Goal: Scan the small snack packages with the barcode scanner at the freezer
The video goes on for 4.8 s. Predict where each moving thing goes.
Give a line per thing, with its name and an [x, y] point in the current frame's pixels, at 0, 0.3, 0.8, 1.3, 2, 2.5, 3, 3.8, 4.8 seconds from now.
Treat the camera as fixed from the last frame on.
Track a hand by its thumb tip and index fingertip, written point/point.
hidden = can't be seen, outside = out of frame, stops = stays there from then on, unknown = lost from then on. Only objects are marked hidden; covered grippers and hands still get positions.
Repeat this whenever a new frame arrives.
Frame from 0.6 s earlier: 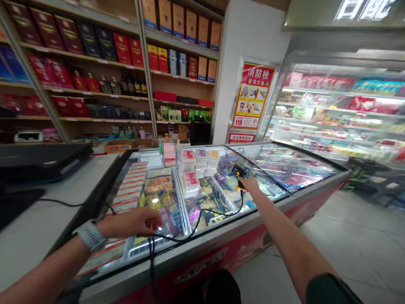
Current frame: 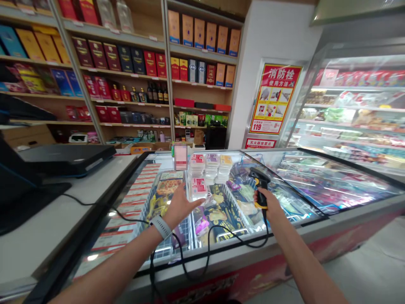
black and yellow barcode scanner: [260, 182] [257, 172] [281, 178] [211, 191] [202, 195] [205, 199] [215, 203] [215, 209] [199, 203]
clear pack with red label: [199, 187] [196, 187] [188, 186] [172, 181] [170, 182] [155, 176] [142, 180] stops
clear pack with blue label: hidden hidden hidden hidden [168, 203] [168, 203] [168, 203] [170, 196] [168, 185]
left hand: [202, 199]/[187, 184] [205, 198]/[185, 185] [191, 196]/[184, 186] [172, 194]/[168, 173] [169, 195]/[165, 175] [159, 187]/[149, 174] [152, 184]/[135, 179] [172, 206]/[165, 192] [170, 197]/[162, 181]
right hand: [256, 185]/[257, 190] [260, 177]/[255, 180] [266, 193]/[268, 190] [210, 207]/[212, 200] [205, 211]/[205, 204] [205, 213]/[205, 205] [215, 218]/[217, 212] [216, 225]/[216, 218] [201, 219]/[201, 210]

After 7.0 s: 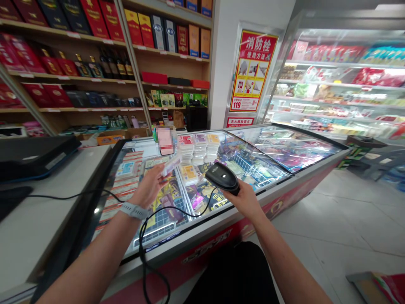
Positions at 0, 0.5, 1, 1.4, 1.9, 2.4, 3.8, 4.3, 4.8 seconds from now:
black and yellow barcode scanner: [223, 177] [199, 179] [199, 179] [206, 181] [223, 177] [235, 178] [236, 181] [228, 173] [223, 177]
clear pack with purple label: [171, 165] [167, 167] [164, 166] [122, 161] [128, 166] [134, 169] [125, 168] stops
left hand: [165, 165]/[170, 165] [152, 168]/[167, 166] [148, 167]/[163, 166] [131, 164]/[121, 160] [136, 170]/[121, 163] [142, 172]/[132, 164] unknown
right hand: [222, 191]/[222, 186] [201, 191]/[199, 185] [201, 191]/[201, 186] [207, 193]/[207, 187] [222, 190]/[224, 185] [234, 192]/[236, 186] [241, 188]/[240, 186] [231, 184]/[231, 180] [226, 190]/[227, 186]

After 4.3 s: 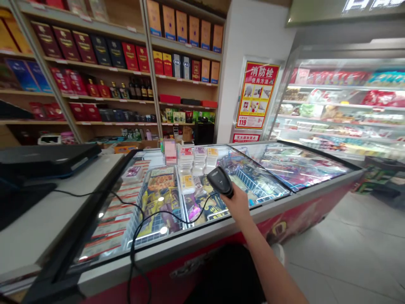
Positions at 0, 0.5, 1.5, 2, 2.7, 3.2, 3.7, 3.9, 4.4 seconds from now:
black and yellow barcode scanner: [220, 182] [216, 185] [201, 186] [197, 186] [221, 182] [226, 182] [225, 183] [223, 183] [200, 187]
clear pack with yellow label: [187, 182] [187, 182] [173, 176] [171, 176] [129, 162] [131, 168] stops
clear pack with blue label: hidden hidden [187, 184] [187, 184] [187, 184] [187, 184] [187, 184] [188, 183] [168, 177]
right hand: [223, 192]/[224, 188] [218, 198]/[219, 194] [204, 197]/[204, 193] [201, 197]/[199, 192] [216, 193]/[219, 191] [220, 193]/[223, 190] [221, 196]/[224, 192] [221, 196]/[222, 191] [204, 199]/[204, 194]

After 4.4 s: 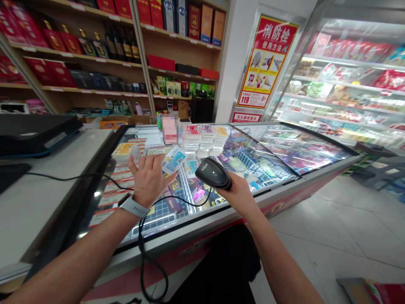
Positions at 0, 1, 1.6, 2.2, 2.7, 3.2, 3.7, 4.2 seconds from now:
black and yellow barcode scanner: [213, 174] [206, 174] [232, 180] [244, 181] [240, 180] [233, 181] [199, 174] [196, 173]
clear pack with blue label: [174, 160] [171, 160] [125, 145] stops
clear pack with blue label: [192, 166] [192, 166] [192, 166] [192, 166] [192, 166] [187, 170] [167, 161] [167, 161]
left hand: [175, 171]/[164, 157] [172, 171]/[160, 157] [139, 149]/[114, 150] [201, 171]/[181, 164] [204, 174]/[185, 167] [190, 179]/[179, 166] [166, 172]/[156, 156] [166, 172]/[156, 156]
right hand: [218, 187]/[218, 182] [212, 188]/[210, 182] [238, 193]/[238, 190] [247, 194]/[246, 188] [244, 195]/[244, 190] [238, 195]/[237, 190] [204, 187]/[204, 182] [201, 186]/[203, 182]

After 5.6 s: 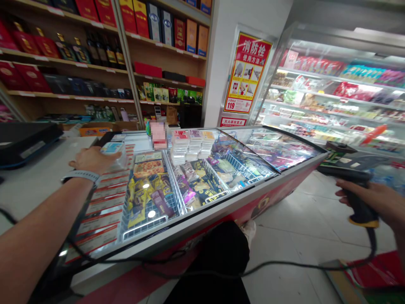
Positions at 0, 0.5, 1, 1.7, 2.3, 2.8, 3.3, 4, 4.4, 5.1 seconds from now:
black and yellow barcode scanner: [351, 180] [232, 164] [220, 165] [213, 166] [188, 176] [189, 176] [199, 177] [212, 176] [214, 177] [195, 177]
clear pack with red label: [181, 134] [181, 134] [181, 134] [166, 148] [158, 162] [157, 161] [108, 142] [111, 146] stops
clear pack with red label: hidden hidden hidden [180, 138] [180, 138] [180, 138] [180, 138] [180, 138] [178, 138] [164, 162]
left hand: [124, 153]/[103, 152] [162, 153]/[150, 140] [192, 139]/[170, 132] [168, 159]/[160, 142] [157, 174]/[150, 156] [157, 174]/[149, 157] [119, 148]/[97, 146] [186, 145]/[165, 134] [185, 144]/[171, 138] [163, 174]/[157, 154]
right hand: [332, 184]/[337, 186] [231, 165]/[225, 167] [215, 169]/[215, 170] [209, 175]/[211, 177] [190, 188]/[191, 184] [190, 187]/[191, 184] [199, 188]/[200, 186] [210, 185]/[213, 186] [213, 186]/[215, 186] [197, 190]/[197, 185]

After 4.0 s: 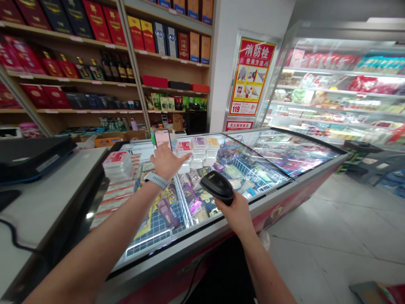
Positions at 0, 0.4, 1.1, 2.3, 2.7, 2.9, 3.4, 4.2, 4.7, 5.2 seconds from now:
black and yellow barcode scanner: [217, 187] [220, 188] [199, 189] [198, 191] [203, 193] [205, 195] [210, 194] [217, 195] [196, 193] [195, 191]
clear pack with red label: [184, 147] [182, 146] [167, 172] [166, 174] [138, 159] [116, 151] [115, 156] stops
clear pack with blue label: hidden hidden [182, 148] [182, 148] [182, 148] [182, 148] [182, 148] [179, 153] [164, 175] [160, 173]
left hand: [189, 153]/[169, 143] [189, 152]/[175, 146] [166, 185]/[160, 165] [164, 187]/[161, 167] [146, 168]/[129, 154] [129, 156]/[108, 151] [160, 156]/[138, 144] [183, 161]/[172, 149] [164, 188]/[159, 168] [162, 186]/[153, 168]
right hand: [216, 197]/[219, 197] [219, 199]/[221, 198] [201, 203]/[201, 197] [200, 205]/[201, 199] [205, 206]/[207, 203] [208, 207]/[209, 203] [212, 206]/[213, 203] [219, 207]/[220, 205] [200, 206]/[200, 201] [198, 205]/[199, 201]

